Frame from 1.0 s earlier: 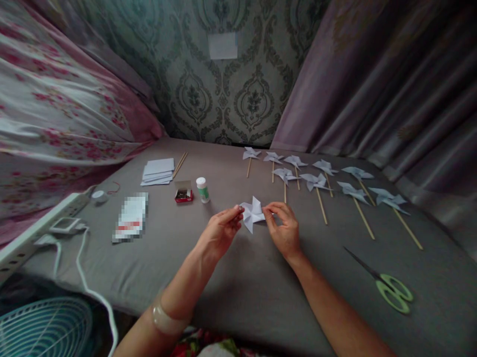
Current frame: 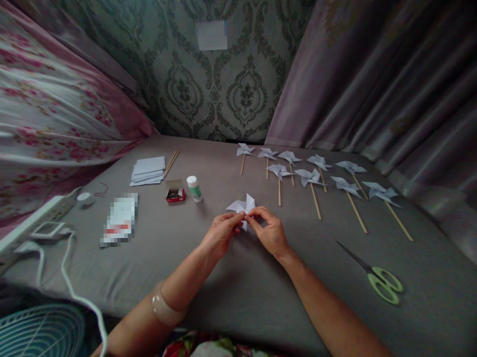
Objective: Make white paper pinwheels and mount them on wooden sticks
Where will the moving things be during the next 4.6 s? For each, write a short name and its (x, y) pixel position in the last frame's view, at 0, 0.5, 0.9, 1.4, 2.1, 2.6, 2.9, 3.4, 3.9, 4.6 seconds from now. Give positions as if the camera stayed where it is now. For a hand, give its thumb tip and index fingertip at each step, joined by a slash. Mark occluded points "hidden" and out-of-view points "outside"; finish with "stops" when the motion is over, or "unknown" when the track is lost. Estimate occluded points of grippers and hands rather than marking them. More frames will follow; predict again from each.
white paper pinwheel: (244, 209) (247, 213) (247, 212) (247, 206) (239, 196) (240, 191) stops
small metal pin: (245, 215) hidden hidden hidden hidden hidden hidden (244, 195) (243, 195) hidden
left hand: (249, 213)/(247, 219) (239, 202)/(238, 199) (240, 207)/(239, 204) (243, 199)/(240, 200) (234, 186)/(232, 188) (241, 197)/(241, 191) (241, 196)/(241, 192) (241, 193)/(243, 196) (241, 193)/(244, 195) (243, 194)/(245, 191)
right hand: (246, 217)/(247, 220) (262, 205)/(265, 206) (260, 207)/(260, 206) (263, 202)/(263, 204) (242, 200)/(242, 201) (244, 195)/(245, 197) stops

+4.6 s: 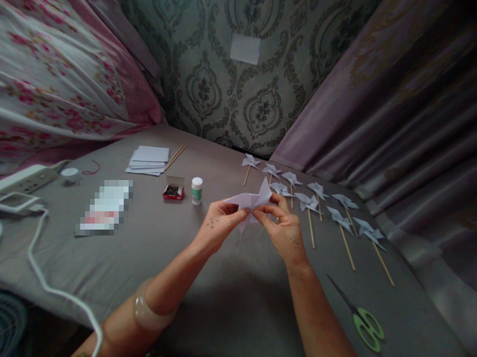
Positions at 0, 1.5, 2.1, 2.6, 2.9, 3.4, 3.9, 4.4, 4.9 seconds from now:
white paper pinwheel: (251, 204) (253, 208) (256, 205) (256, 204) (255, 209) (250, 216) (248, 220) stops
left hand: (256, 211)/(256, 207) (257, 213)/(257, 212) (260, 216)/(258, 208) (261, 215)/(258, 209) (258, 215)/(255, 210) (254, 220)/(251, 216) (253, 223)/(249, 221) stops
right hand: (255, 211)/(254, 211) (258, 213)/(257, 215) (257, 212)/(257, 213) (256, 211)/(266, 195) (254, 212)/(253, 207) (249, 216)/(249, 213) (248, 220)/(248, 217) stops

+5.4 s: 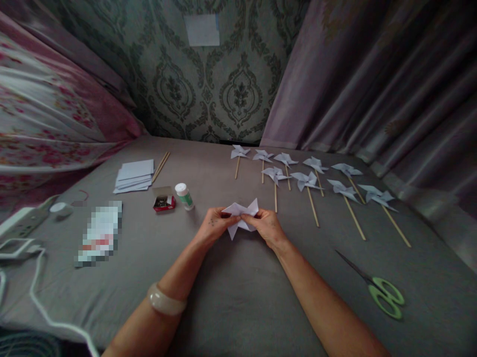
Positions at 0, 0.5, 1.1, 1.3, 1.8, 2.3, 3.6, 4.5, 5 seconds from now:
white paper pinwheel: (241, 216) (241, 211) (243, 210) (250, 208) (256, 204) (253, 206) (261, 203) (306, 202) (296, 191)
wooden stick: (160, 167) (160, 167) (160, 167) (160, 167) (160, 167) (159, 164) (159, 136) (243, 196) (249, 204)
small metal pin: hidden (241, 211) (248, 208) (251, 207) (256, 204) hidden hidden hidden hidden
left hand: (245, 218)/(243, 217) (241, 210)/(239, 214) (243, 212)/(241, 207) (240, 207)/(239, 207) (167, 182)/(175, 184) (155, 171)/(159, 171) (147, 155)/(149, 154) (236, 224)/(238, 226) (241, 230)/(241, 232)
right hand: (240, 216)/(242, 214) (248, 206)/(244, 208) (241, 215)/(242, 209) (249, 210)/(249, 205) (255, 209)/(258, 207) (253, 209)/(255, 208) (264, 207)/(261, 204) (291, 187)/(290, 198) (292, 181)/(287, 188)

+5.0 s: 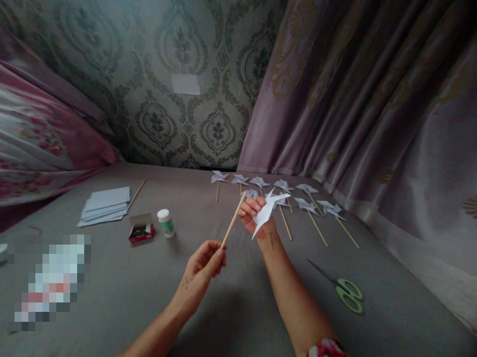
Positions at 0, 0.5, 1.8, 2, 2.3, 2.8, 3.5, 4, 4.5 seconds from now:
white paper pinwheel: (268, 209) (266, 209) (264, 207) (263, 207) (262, 206) (252, 203) (263, 205) stops
wooden stick: (232, 224) (239, 227) (243, 235) (243, 235) (243, 234) (236, 236) (243, 233) stops
left hand: (225, 249)/(226, 252) (232, 253)/(229, 256) (236, 257)/(230, 261) (235, 257)/(230, 260) (236, 259)/(230, 260) (233, 254)/(227, 255) (236, 257)/(230, 258) stops
right hand: (264, 201)/(261, 208) (260, 203)/(259, 210) (258, 202)/(258, 212) (259, 203)/(259, 212) (257, 204)/(258, 212) (254, 205)/(253, 203) (263, 205)/(258, 205) (260, 203)/(259, 210) (258, 203)/(259, 209)

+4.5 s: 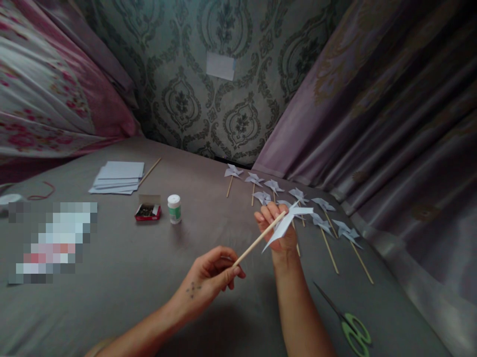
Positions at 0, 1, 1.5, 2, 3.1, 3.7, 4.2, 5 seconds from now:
white paper pinwheel: (287, 218) (255, 205) (252, 209) (250, 213) (247, 203) (244, 223) (238, 227) (235, 225)
wooden stick: (257, 241) (234, 240) (232, 241) (231, 242) (229, 236) (222, 251) (223, 255) (221, 266)
left hand: (244, 269)/(238, 267) (236, 256)/(226, 252) (237, 257)/(225, 252) (237, 258)/(225, 254) (235, 254)/(226, 248) (233, 259)/(219, 259) (233, 260)/(222, 263) (225, 224)/(224, 219)
right hand: (284, 213)/(281, 219) (255, 204)/(255, 203) (249, 207)/(249, 206) (245, 209)/(247, 209) (267, 204)/(250, 210) (263, 203)/(251, 212) (248, 213)/(247, 213) (246, 223)/(240, 217)

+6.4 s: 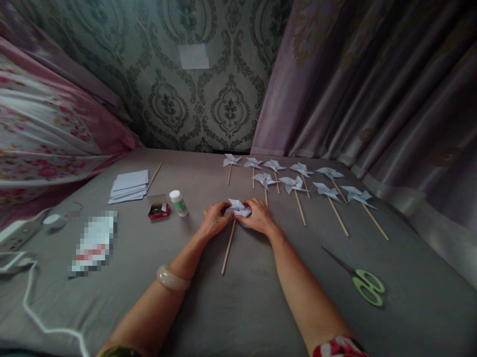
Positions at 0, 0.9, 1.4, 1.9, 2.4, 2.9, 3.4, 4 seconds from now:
white paper pinwheel: (237, 208) (238, 210) (238, 210) (239, 211) (239, 210) (243, 175) (244, 180) (233, 179)
wooden stick: (229, 245) (229, 245) (229, 245) (229, 245) (230, 237) (229, 208) (230, 212) (223, 213)
small metal pin: hidden (238, 210) (238, 210) (239, 211) (239, 210) (243, 175) (244, 180) (233, 179)
left hand: (233, 213)/(232, 207) (233, 213)/(232, 207) (232, 213)/(232, 207) (225, 224)/(223, 226) (227, 242)/(226, 247) (230, 217)/(227, 221) (229, 221)/(228, 224) (226, 220)/(225, 223)
right hand: (235, 216)/(241, 206) (245, 214)/(240, 205) (245, 211)/(244, 201) (267, 206)/(267, 207) (266, 201)/(270, 206) (277, 183)/(272, 168) (274, 187)/(259, 167) (256, 206)/(246, 214)

